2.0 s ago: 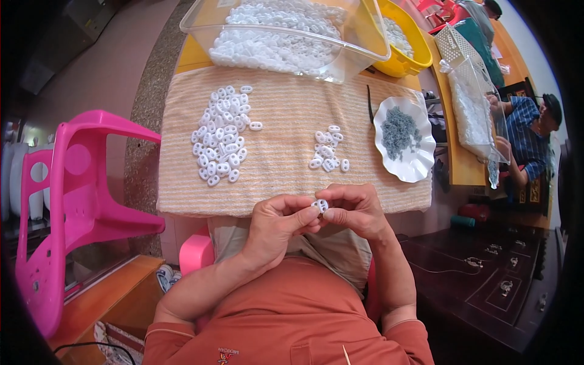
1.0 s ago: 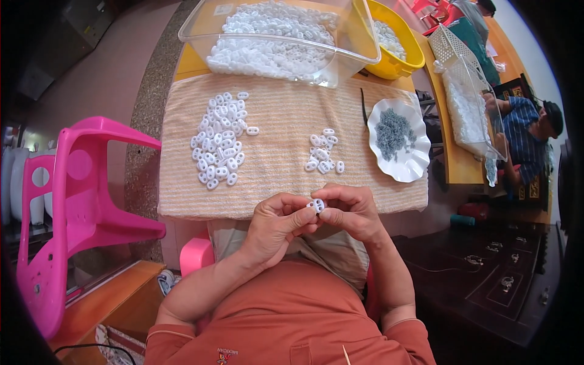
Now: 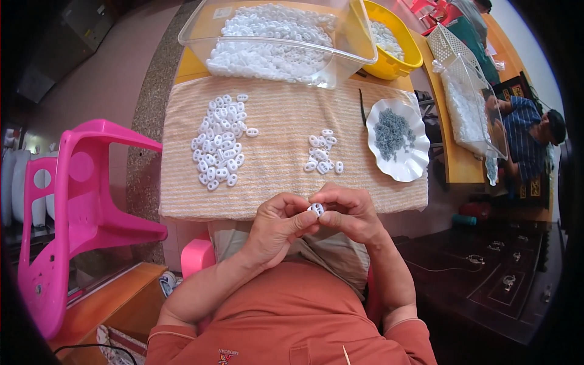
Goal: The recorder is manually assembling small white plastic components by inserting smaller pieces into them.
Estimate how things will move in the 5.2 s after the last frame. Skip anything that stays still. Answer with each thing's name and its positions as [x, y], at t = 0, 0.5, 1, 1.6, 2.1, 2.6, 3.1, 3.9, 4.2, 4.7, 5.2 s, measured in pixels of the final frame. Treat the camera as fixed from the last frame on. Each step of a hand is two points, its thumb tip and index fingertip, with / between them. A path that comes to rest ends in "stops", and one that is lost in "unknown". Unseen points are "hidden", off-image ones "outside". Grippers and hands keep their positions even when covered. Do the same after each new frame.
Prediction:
right hand: [318, 218]/[312, 200] [319, 227]/[310, 209] [317, 223]/[307, 207] [378, 144]/[378, 138] [378, 115]/[376, 110] [344, 175]/[345, 165] [335, 173]/[335, 165] [315, 209]/[313, 201] [364, 182]/[366, 175] [402, 159]/[404, 150] [399, 158]/[400, 150]

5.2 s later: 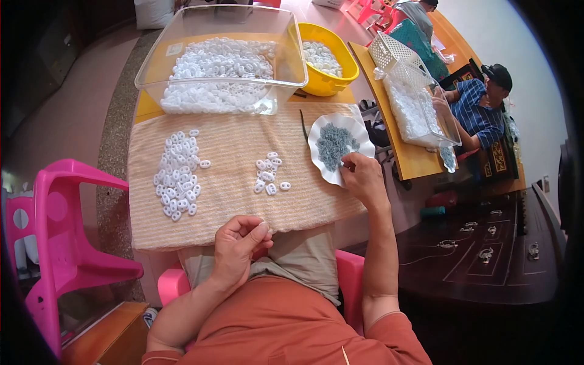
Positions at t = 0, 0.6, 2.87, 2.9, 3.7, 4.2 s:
right hand: [346, 167]/[346, 159] [346, 166]/[344, 159] [290, 215]/[296, 203] [284, 219]/[290, 207] [277, 228]/[271, 222] [275, 219]/[273, 221]

